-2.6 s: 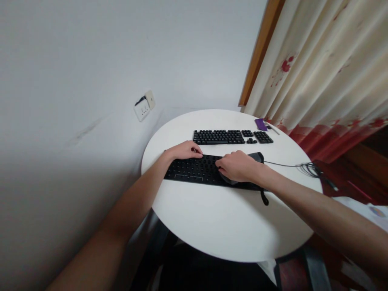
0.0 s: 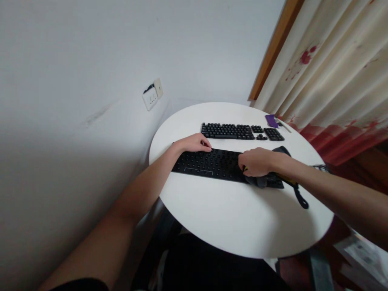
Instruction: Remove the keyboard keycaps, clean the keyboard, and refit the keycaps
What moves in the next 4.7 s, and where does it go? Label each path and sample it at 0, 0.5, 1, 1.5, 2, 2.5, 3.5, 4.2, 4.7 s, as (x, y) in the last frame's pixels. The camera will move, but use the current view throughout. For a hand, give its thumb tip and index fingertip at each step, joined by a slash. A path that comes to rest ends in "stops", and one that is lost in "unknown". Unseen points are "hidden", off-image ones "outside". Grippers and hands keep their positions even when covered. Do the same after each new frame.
gray and yellow cleaning cloth: (273, 170) (260, 166) (258, 171) (267, 173) (283, 176) (291, 179) (283, 197) (289, 200) (287, 199)
right hand: (248, 172)/(243, 171) (244, 153)/(244, 153) (244, 162)/(241, 159) (256, 171)/(248, 165) (274, 161)/(270, 154) (283, 159)/(282, 156) (275, 176)/(269, 166) (285, 174)/(280, 166) (277, 172)/(273, 165)

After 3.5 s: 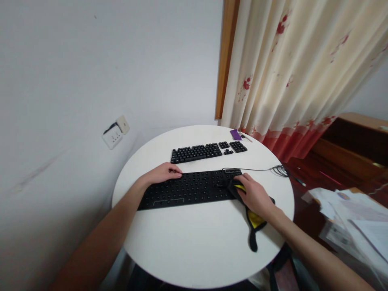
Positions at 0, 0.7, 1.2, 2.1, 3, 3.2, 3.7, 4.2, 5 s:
black keyboard base: (194, 188) (195, 188) (194, 187) (195, 189) (195, 189) (194, 190) (193, 190) (196, 191) (217, 189)
gray and yellow cleaning cloth: (252, 208) (259, 208) (255, 208) (243, 135) (218, 133) (217, 133) (216, 130) stops
left hand: (182, 176)/(183, 176) (182, 177)/(183, 177) (182, 176)/(182, 176) (182, 175)/(182, 175) (180, 175)/(181, 176) (180, 175)/(181, 176) (180, 175)/(181, 177) (180, 175)/(182, 175) (200, 175)/(200, 175)
right hand: (241, 188)/(235, 180) (250, 184)/(246, 177) (242, 184)/(238, 179) (244, 124)/(245, 123) (222, 126)/(226, 123) (217, 126)/(223, 125) (211, 134)/(217, 129) (206, 131)/(207, 123) (210, 198)/(208, 177)

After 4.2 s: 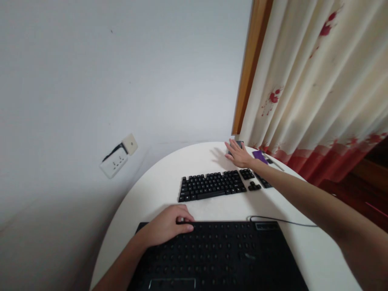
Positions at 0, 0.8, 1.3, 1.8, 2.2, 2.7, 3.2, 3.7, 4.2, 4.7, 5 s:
black keyboard base: (215, 255) (246, 255) (267, 236) (269, 230) stops
small black keycap: (182, 200) (182, 200) (182, 200) (182, 200) (182, 200) (181, 201) (179, 205) (181, 211) (199, 254) (200, 257) (201, 260)
small black keycap: (188, 198) (188, 198) (188, 198) (188, 198) (188, 198) (188, 200) (187, 210) (196, 208) (215, 234) (213, 242) (213, 248)
left hand: (194, 228)/(195, 225) (221, 231)/(221, 228) (207, 191)/(211, 190) (179, 184)/(182, 181) (180, 192)/(181, 191) (181, 206)/(182, 201) (181, 208)/(180, 207) (181, 215)/(182, 212) (202, 267)/(207, 255) (201, 269)/(207, 258) (200, 271)/(205, 265)
right hand: (226, 155)/(227, 144) (240, 283)/(234, 237) (265, 255)/(256, 220) (267, 246)/(257, 214) (243, 221)/(234, 202) (186, 212)/(187, 201) (185, 213)/(189, 213) (196, 213)/(196, 212) (219, 242)/(216, 240) (216, 250)/(213, 248) (214, 258)/(211, 255)

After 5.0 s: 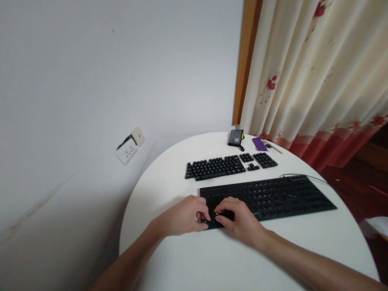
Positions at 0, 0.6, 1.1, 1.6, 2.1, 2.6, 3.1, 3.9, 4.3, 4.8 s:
small black keycap: (216, 215) (214, 221) (212, 221) (214, 220) (213, 223) (214, 222) (214, 222) (216, 217) (215, 223) (216, 222)
right hand: (217, 219)/(214, 217) (216, 225)/(211, 223) (215, 225)/(210, 225) (218, 221)/(213, 222) (215, 226)/(212, 230) (217, 223)/(213, 223) (216, 224)/(213, 229) (218, 216)/(218, 218) (217, 225)/(215, 227) (219, 226)/(222, 232)

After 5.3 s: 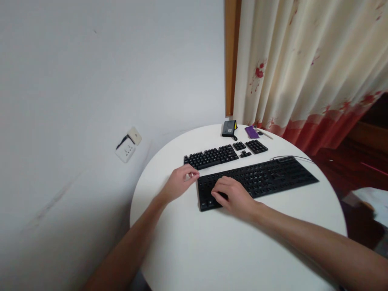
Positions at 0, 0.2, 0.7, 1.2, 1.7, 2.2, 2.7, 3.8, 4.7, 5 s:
small black keycap: (196, 168) (196, 168) (196, 168) (196, 172) (195, 175) (200, 175) (220, 196) (219, 199) (213, 199) hidden
long black spacebar keycap: (210, 165) (210, 165) (210, 165) (210, 165) (209, 167) (221, 165) (234, 171) (232, 174) (231, 191) (230, 194)
left hand: (199, 176)/(199, 176) (196, 165)/(198, 163) (195, 169)/(196, 167) (197, 173)/(197, 173) (197, 175)/(197, 175) (202, 176)/(204, 177) (220, 199)/(222, 198) (218, 201)/(220, 201) (220, 186)/(221, 184) (223, 196)/(224, 195)
right hand: (213, 194)/(213, 198) (217, 190)/(215, 194) (222, 183)/(221, 189) (214, 166)/(212, 167) (210, 168)/(211, 168) (224, 166)/(222, 164) (236, 174)/(235, 172) (234, 177)/(233, 175) (230, 195)/(226, 194) (228, 196)/(225, 196)

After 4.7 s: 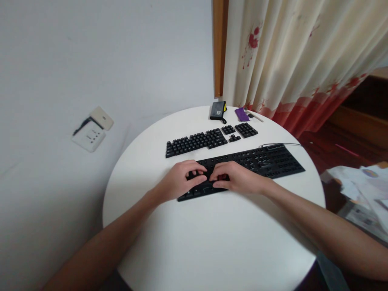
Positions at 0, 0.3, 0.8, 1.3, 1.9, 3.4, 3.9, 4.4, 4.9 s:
black keyboard base: (245, 169) (245, 169) (245, 169) (245, 169) (245, 169) (245, 169) (241, 171) (221, 181) (220, 181)
long black spacebar keycap: (216, 182) (215, 184) (218, 186) (218, 185) (218, 186) (195, 199) stops
left hand: (204, 176)/(205, 173) (207, 187)/(209, 185) (211, 186)/(213, 186) (212, 189)/(212, 186) (212, 187)/(212, 188) (214, 184)/(217, 172) (212, 179)/(215, 171) (197, 172)/(194, 175) (201, 169)/(199, 170)
right hand: (215, 186)/(211, 185) (213, 186)/(210, 186) (227, 184)/(221, 184) (228, 185)/(224, 184) (227, 185)/(226, 186) (225, 168)/(228, 168) (233, 155)/(234, 159) (221, 165)/(218, 166) (213, 155)/(213, 147)

